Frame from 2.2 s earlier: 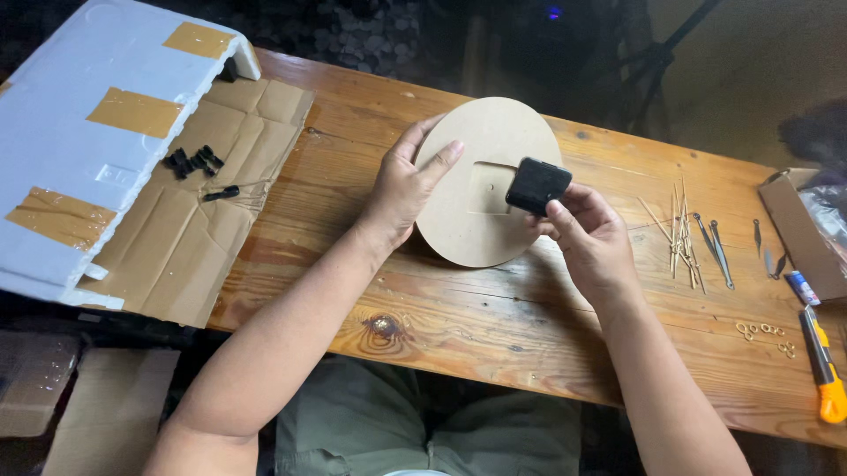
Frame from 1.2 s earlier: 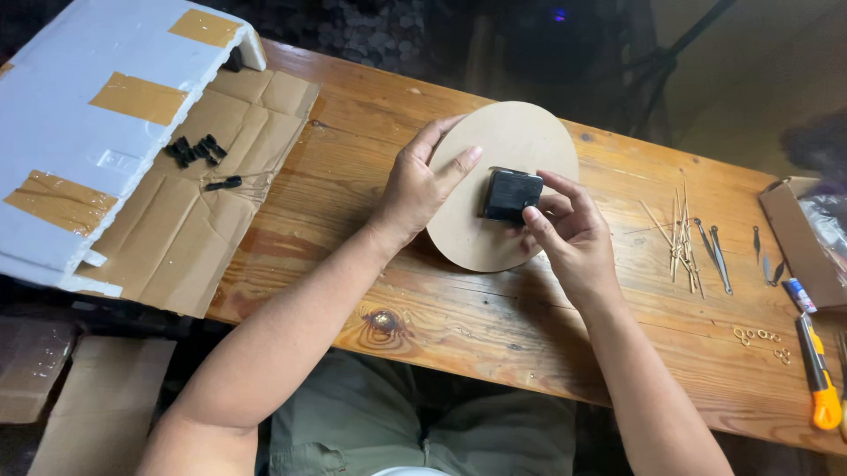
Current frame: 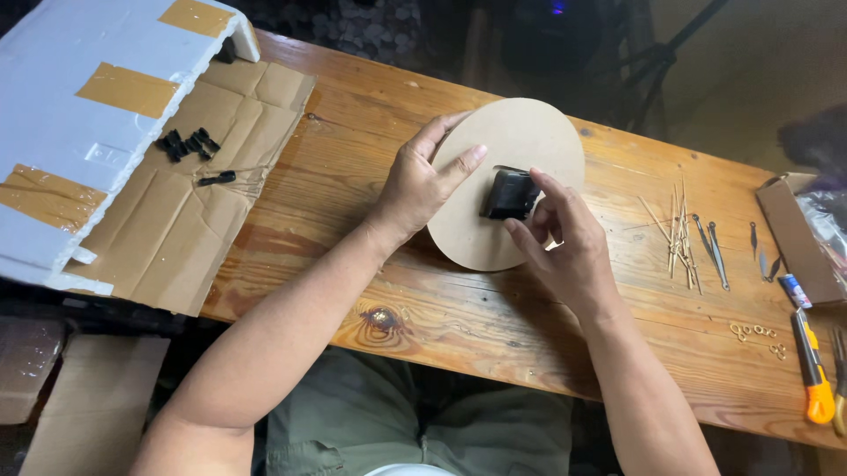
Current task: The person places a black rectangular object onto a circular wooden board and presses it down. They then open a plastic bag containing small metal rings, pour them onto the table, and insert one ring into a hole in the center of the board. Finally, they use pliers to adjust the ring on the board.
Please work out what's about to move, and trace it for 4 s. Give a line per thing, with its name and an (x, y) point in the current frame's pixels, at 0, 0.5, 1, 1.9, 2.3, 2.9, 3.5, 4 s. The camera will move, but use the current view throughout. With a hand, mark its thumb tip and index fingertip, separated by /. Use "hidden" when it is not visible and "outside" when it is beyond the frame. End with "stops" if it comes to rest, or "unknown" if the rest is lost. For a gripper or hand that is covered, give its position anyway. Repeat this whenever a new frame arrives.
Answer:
left hand: (484, 148)/(477, 111) (488, 153)/(481, 113) (494, 158)/(488, 122) (489, 173)/(491, 139) (484, 180)/(507, 143) (489, 158)/(509, 155) (502, 184)/(514, 138) (490, 168)/(494, 129)
right hand: (511, 222)/(535, 171) (506, 223)/(532, 170) (513, 223)/(539, 173) (515, 223)/(548, 170) (500, 233)/(542, 172) (492, 232)/(536, 168) (501, 222)/(560, 167) (500, 221)/(558, 166)

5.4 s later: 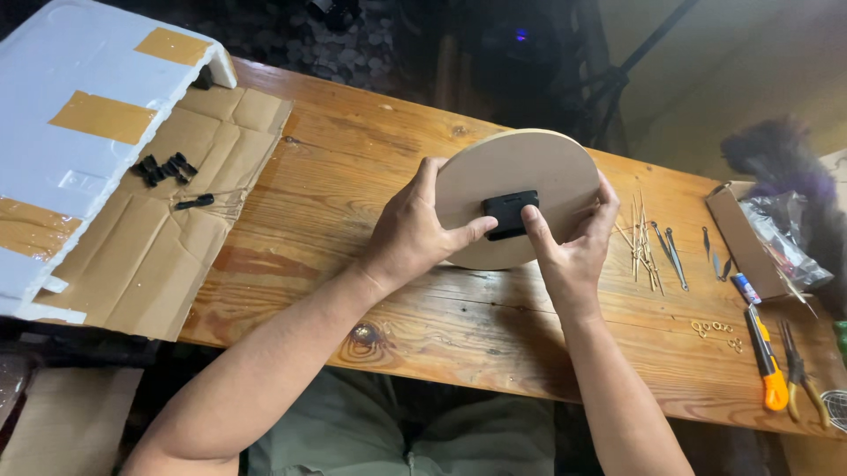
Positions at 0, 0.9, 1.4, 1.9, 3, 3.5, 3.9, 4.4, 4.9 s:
round wooden board: (516, 198) (517, 200) (519, 202) (497, 206) (504, 207) (500, 188) (506, 185) (515, 190) (511, 191)
black square clock mechanism: (511, 214) (511, 217) (516, 220) (504, 216) (598, 196) (564, 201) (526, 203) (522, 201) (518, 202)
left hand: (493, 224)/(456, 172) (493, 226)/(453, 181) (497, 226)/(461, 188) (474, 179)/(467, 187) (469, 199)/(465, 174) (466, 174)/(472, 172) (476, 176)/(483, 178) (488, 192)/(500, 181) (490, 192)/(503, 183)
right hand: (521, 211)/(594, 170) (528, 214)/(591, 179) (533, 213)/(600, 172) (490, 236)/(562, 177) (596, 206)/(613, 174) (535, 221)/(595, 175) (497, 225)/(555, 177) (490, 223)/(557, 179) (487, 223)/(549, 183)

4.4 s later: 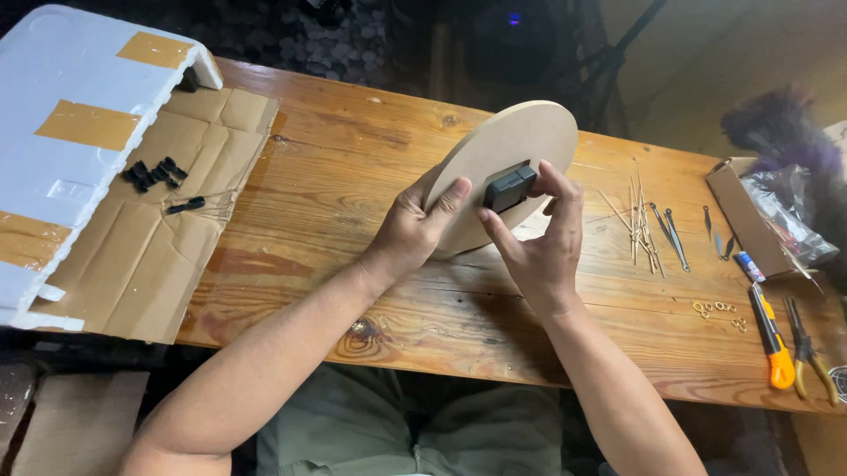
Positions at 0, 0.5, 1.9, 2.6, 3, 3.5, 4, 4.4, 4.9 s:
round wooden board: (500, 177) (496, 178) (468, 168) (480, 177) (478, 170) (480, 172) (490, 175) stops
black square clock mechanism: (510, 188) (506, 189) (508, 190) (500, 196) (499, 196) (496, 193) stops
left hand: (473, 180)/(485, 169) (474, 180)/(488, 170) (446, 153)/(444, 161) (467, 187)/(476, 179) (464, 192)/(476, 185) (471, 189)/(483, 193) (471, 188)/(479, 190) (470, 188)/(471, 202) (465, 186)/(457, 210)
right hand: (480, 212)/(544, 164) (476, 212)/(537, 168) (487, 214)/(535, 163) (477, 223)/(525, 170) (476, 222)/(526, 170) (473, 221)/(525, 168) (470, 216)/(524, 165) stops

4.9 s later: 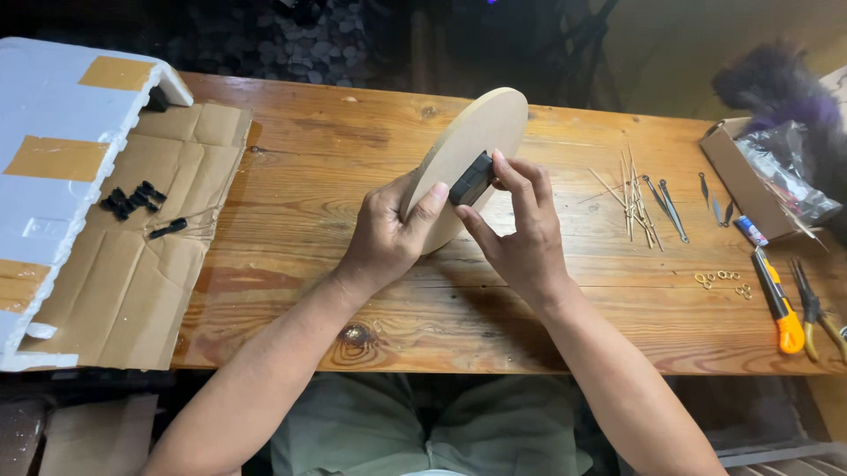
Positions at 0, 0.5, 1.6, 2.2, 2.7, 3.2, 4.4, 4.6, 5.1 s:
round wooden board: (466, 169) (467, 170) (472, 169) (491, 171) (494, 179) (496, 190) (484, 191) (487, 198) (489, 200)
left hand: (441, 183)/(438, 208) (447, 189)/(438, 214) (452, 205)/(439, 187) (456, 200)/(421, 143) (462, 205)/(423, 179) (461, 209)/(430, 194) (453, 207)/(426, 196) (465, 228)/(420, 209) (465, 229)/(415, 199)
right hand: (460, 205)/(498, 148) (462, 206)/(500, 153) (475, 192)/(550, 115) (489, 200)/(578, 127) (488, 203)/(562, 149) (495, 201)/(556, 177) (502, 189)/(556, 184) (522, 191)/(563, 200) (522, 197)/(568, 206)

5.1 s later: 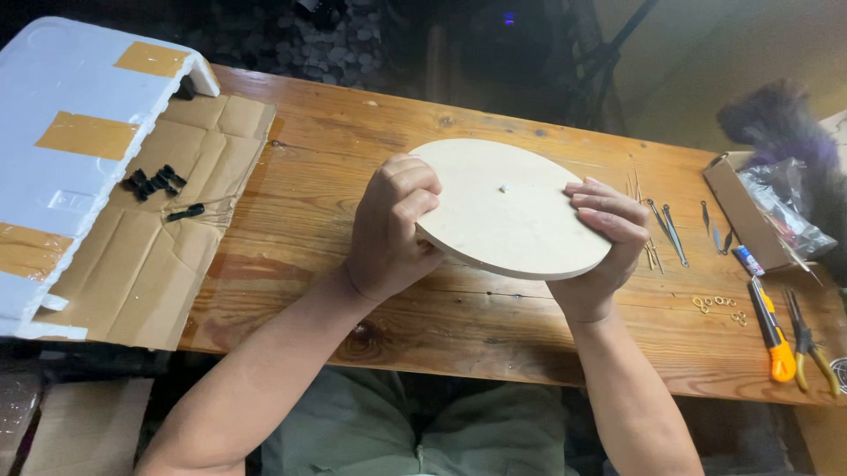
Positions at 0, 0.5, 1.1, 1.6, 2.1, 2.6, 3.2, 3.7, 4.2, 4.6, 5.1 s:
round wooden board: (507, 206) (504, 194) (503, 194) (500, 199) (496, 252) (490, 264) stops
left hand: (480, 232)/(436, 199) (466, 204)/(434, 183) (469, 205)/(438, 183) (470, 211)/(437, 198) (466, 249)/(455, 255) (473, 275)/(465, 273) (481, 295)/(477, 261) (480, 294)/(467, 274) (476, 296)/(477, 274) (478, 293)/(482, 274) (479, 293)/(474, 278)
right hand: (539, 206)/(582, 217) (523, 200)/(571, 198) (514, 204)/(567, 198) (511, 217)/(562, 209) (530, 274)/(548, 268) (530, 317)/(525, 274) (507, 298)/(505, 267) (499, 298)/(498, 274) (498, 295)/(496, 272) (500, 294)/(493, 272) (506, 292)/(503, 253)

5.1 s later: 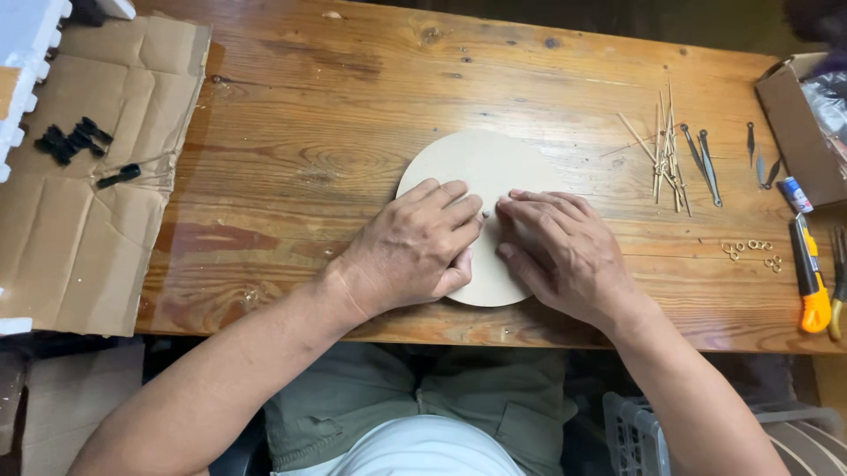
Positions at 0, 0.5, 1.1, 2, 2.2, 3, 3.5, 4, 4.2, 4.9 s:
feather duster with green handle: (821, 26) (821, 26) (821, 26) (821, 26) outside outside outside outside outside outside
left hand: (470, 252)/(466, 234) (477, 250)/(473, 235) (484, 248)/(489, 226) (516, 222)/(524, 200) (526, 209)/(529, 196) (767, 224)/(754, 213) (816, 203)/outside (810, 211)/(830, 189) (807, 211)/(831, 190) (815, 219)/(832, 191)
right hand: (503, 250)/(499, 204) (513, 244)/(501, 184) (539, 254)/(556, 191) outside outside outside outside outside outside outside

